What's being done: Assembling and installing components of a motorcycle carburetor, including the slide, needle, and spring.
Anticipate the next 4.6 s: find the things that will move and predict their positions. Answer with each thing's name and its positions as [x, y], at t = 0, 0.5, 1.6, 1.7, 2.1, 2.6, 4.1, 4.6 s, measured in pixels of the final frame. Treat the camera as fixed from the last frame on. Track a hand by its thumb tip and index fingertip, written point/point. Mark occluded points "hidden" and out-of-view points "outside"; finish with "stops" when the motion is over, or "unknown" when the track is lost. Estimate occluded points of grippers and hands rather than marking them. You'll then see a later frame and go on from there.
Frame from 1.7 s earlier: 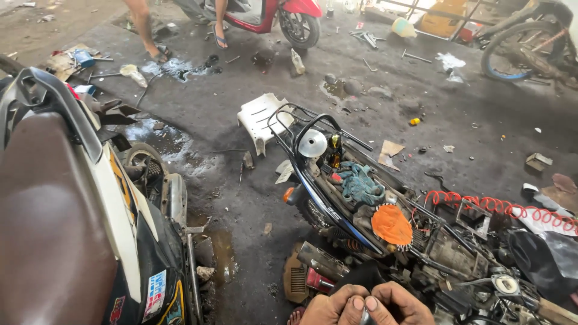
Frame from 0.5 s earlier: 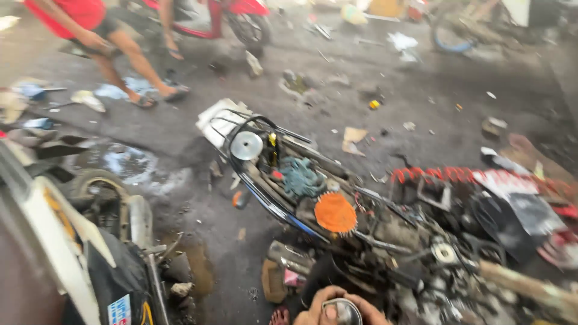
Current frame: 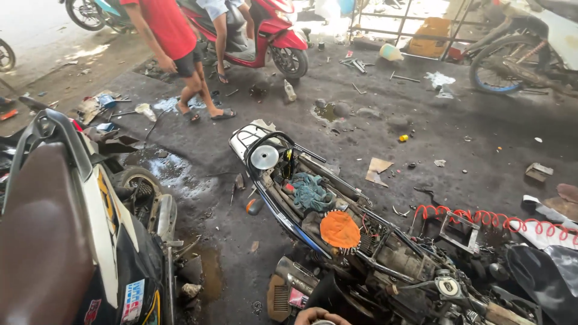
round metal carburetor float bowl: outside outside [288, 310] [288, 308] [309, 291] [368, 291] [448, 286] [482, 322]

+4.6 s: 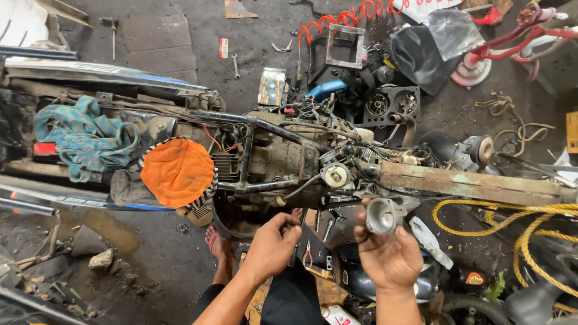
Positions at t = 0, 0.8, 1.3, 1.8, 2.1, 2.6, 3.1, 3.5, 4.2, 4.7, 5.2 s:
round metal carburetor float bowl: [382, 216] [379, 208] [363, 205] [352, 210] [344, 209] [335, 182] [336, 177] stops
left hand: [298, 227]/[300, 229] [328, 228]/[327, 226] [341, 225]/[342, 208] [331, 216]/[334, 204] [324, 205]/[326, 198] [320, 182]/[321, 179] [320, 176]/[321, 176] [321, 177]/[321, 176] [293, 208]/[320, 211] [297, 205]/[308, 202] [291, 190]/[298, 186]
right hand: [394, 228]/[379, 205] [396, 218]/[368, 195] [376, 220]/[379, 195] [363, 225]/[366, 203] [362, 213]/[356, 198] [355, 188]/[355, 186] [355, 184]/[356, 183] [357, 190]/[362, 185] [316, 253]/[313, 238] [359, 212]/[363, 208] [358, 194]/[360, 189]

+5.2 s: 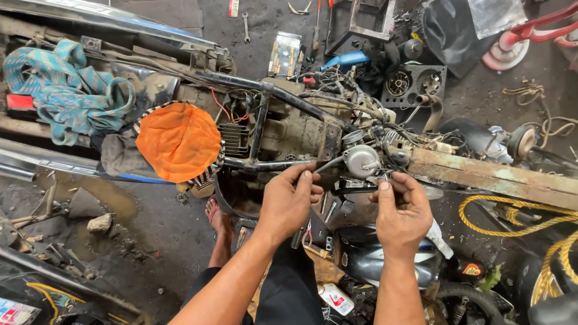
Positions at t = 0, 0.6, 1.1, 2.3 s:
left hand: [309, 172]/[317, 168] [329, 159]/[334, 151] [341, 159]/[344, 153] [257, 157]/[250, 134]
right hand: [386, 183]/[390, 177] [381, 169]/[382, 166] [382, 169]/[382, 165] [377, 197]/[385, 184]

